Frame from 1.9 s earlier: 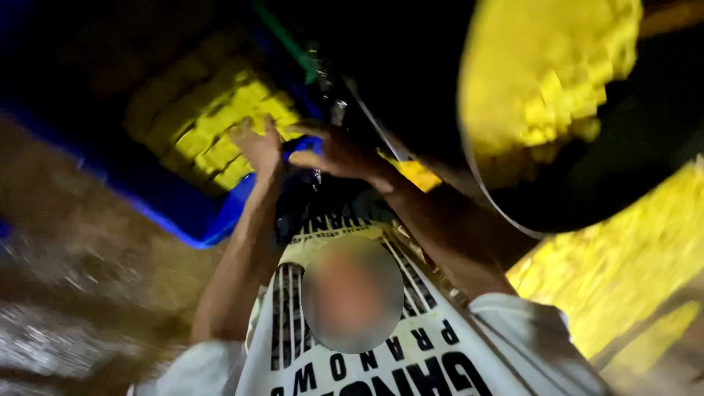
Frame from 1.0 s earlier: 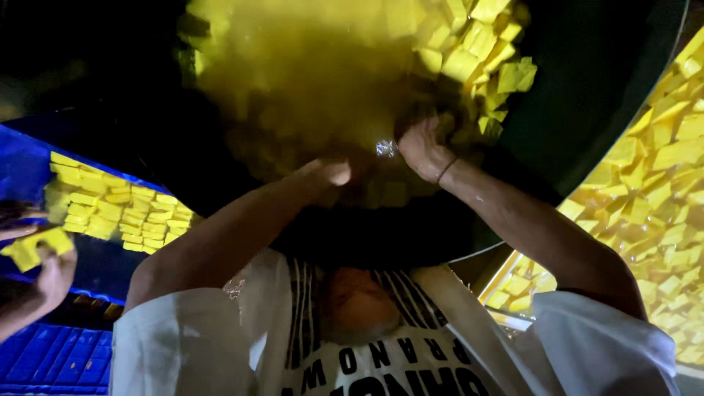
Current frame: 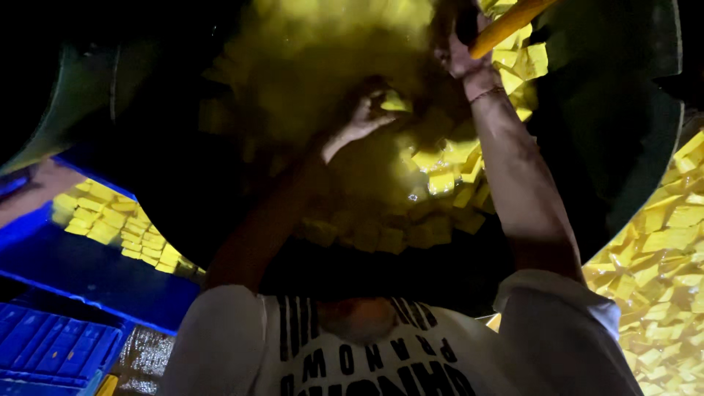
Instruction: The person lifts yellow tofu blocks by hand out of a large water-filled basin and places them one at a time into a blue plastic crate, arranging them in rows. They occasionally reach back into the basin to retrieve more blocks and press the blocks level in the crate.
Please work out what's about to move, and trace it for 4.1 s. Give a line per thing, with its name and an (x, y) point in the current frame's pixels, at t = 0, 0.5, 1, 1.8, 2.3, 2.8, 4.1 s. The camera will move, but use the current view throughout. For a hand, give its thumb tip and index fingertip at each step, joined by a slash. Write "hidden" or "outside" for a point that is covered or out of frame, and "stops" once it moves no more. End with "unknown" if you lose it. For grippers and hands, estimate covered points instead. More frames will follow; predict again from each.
stack of yellow tofu blocks: (394, 103) (377, 87) (371, 80) (227, 142) (182, 225) (219, 269) hidden
left hand: (407, 114)/(410, 90) (356, 51)/(371, 47) (338, 42)/(357, 27) (161, 126)/(179, 110) (154, 218)/(147, 182) (185, 241)/(200, 216) (390, 196)/(389, 171)
right hand: outside (402, 98)/(397, 71) (406, 72)/(403, 66) (375, 97)/(388, 78) (216, 251)/(200, 231) (194, 305)/(170, 280) (432, 184)/(439, 167)

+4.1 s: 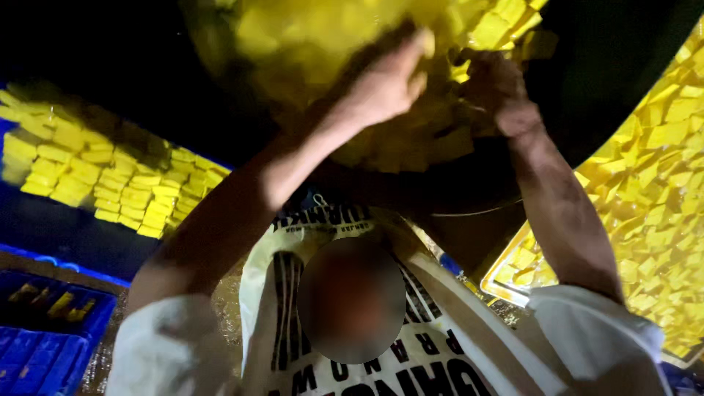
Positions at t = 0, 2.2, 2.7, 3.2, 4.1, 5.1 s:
stack of yellow tofu blocks: hidden hidden hidden (212, 105) (208, 166) hidden
right hand: (444, 81)/(449, 65) (400, 15)/(398, 6) (326, 51)/(328, 38) (236, 133)/(208, 101) (198, 185)/(186, 148) (389, 43)/outside

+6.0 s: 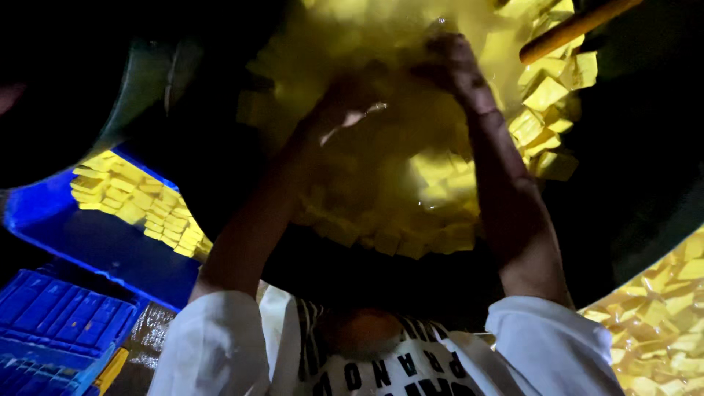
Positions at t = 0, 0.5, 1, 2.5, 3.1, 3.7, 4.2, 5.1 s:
stack of yellow tofu blocks: hidden (399, 77) (290, 64) (194, 265) hidden hidden hidden hidden
left hand: (378, 102)/(387, 70) (401, 48)/(416, 29) (293, 64)/(270, 29) (142, 278)/(158, 255) (161, 216)/(127, 208) (404, 165)/(407, 146) (425, 73)/(421, 48) (414, 62)/(408, 48)
right hand: (413, 62)/(412, 47) (398, 91)/(408, 68) (329, 41)/(340, 24) (191, 259)/(191, 233) (216, 333)/(213, 294) (408, 188)/(414, 172) (437, 26)/(472, 16) (404, 86)/(407, 69)

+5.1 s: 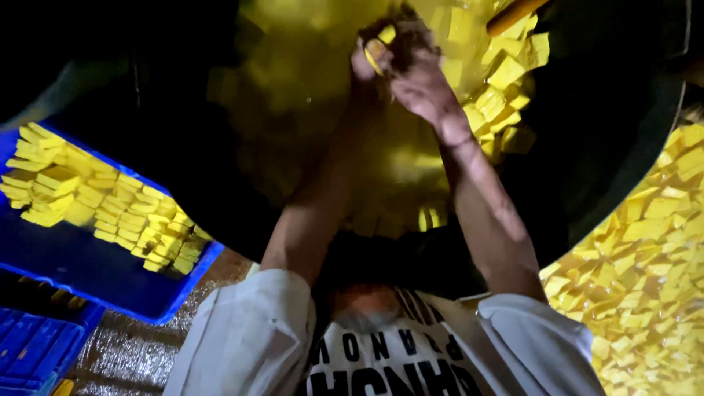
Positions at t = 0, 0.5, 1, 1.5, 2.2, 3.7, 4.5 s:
stack of yellow tofu blocks: (383, 48) (329, 49) (258, 51) (151, 155) (160, 222) hidden hidden
right hand: (390, 53)/(392, 37) (387, 133)/(395, 114) (291, 92)/(300, 80) (241, 194)/(221, 163) (126, 233)/(129, 215) (425, 150)/(425, 125) (399, 30)/(399, 20)

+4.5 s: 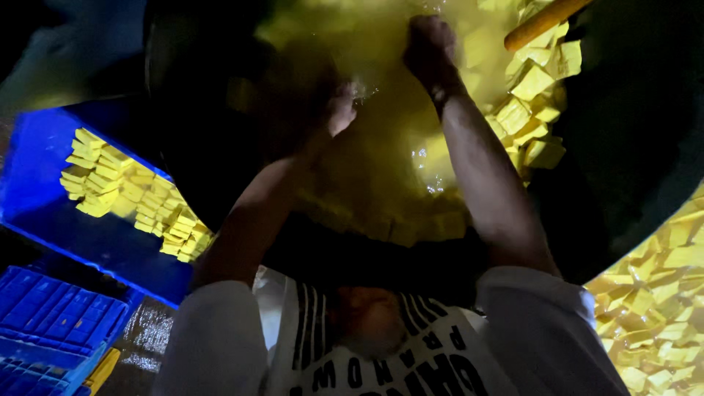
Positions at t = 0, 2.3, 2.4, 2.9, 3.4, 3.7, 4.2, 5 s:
stack of yellow tofu blocks: hidden hidden (218, 157) (151, 193) (185, 199) (136, 231) (188, 202) (215, 218)
right hand: (412, 38)/(411, 28) (332, 118)/(333, 108) (335, 128)/(335, 118) (367, 144)/(366, 138) (171, 233)/(163, 206) (134, 202)/(104, 179) (371, 125)/(366, 102) (218, 254)/(198, 232)

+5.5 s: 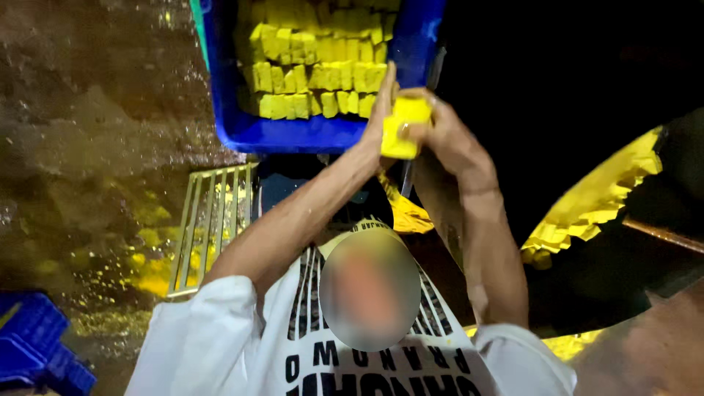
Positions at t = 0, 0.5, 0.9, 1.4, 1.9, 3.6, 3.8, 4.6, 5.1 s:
stack of yellow tofu blocks: (406, 126) (353, 50) hidden hidden hidden hidden hidden hidden hidden
stack of yellow tofu blocks: hidden hidden hidden hidden hidden (641, 127) (651, 135) (522, 110) (375, 52)
left hand: (391, 68)/(422, 89) (357, 112)/(352, 78) (438, 66)/(445, 18) (447, 229)/(450, 225) (475, 220)/(478, 216) (667, 86)/(669, 99) (667, 96)/(680, 103) (503, 59)/(525, 52) outside
right hand: (398, 126)/(398, 88) (327, 44)/(357, 23) (470, 208)/(484, 168) (456, 207)/(466, 202) (505, 216)/(506, 217) unknown

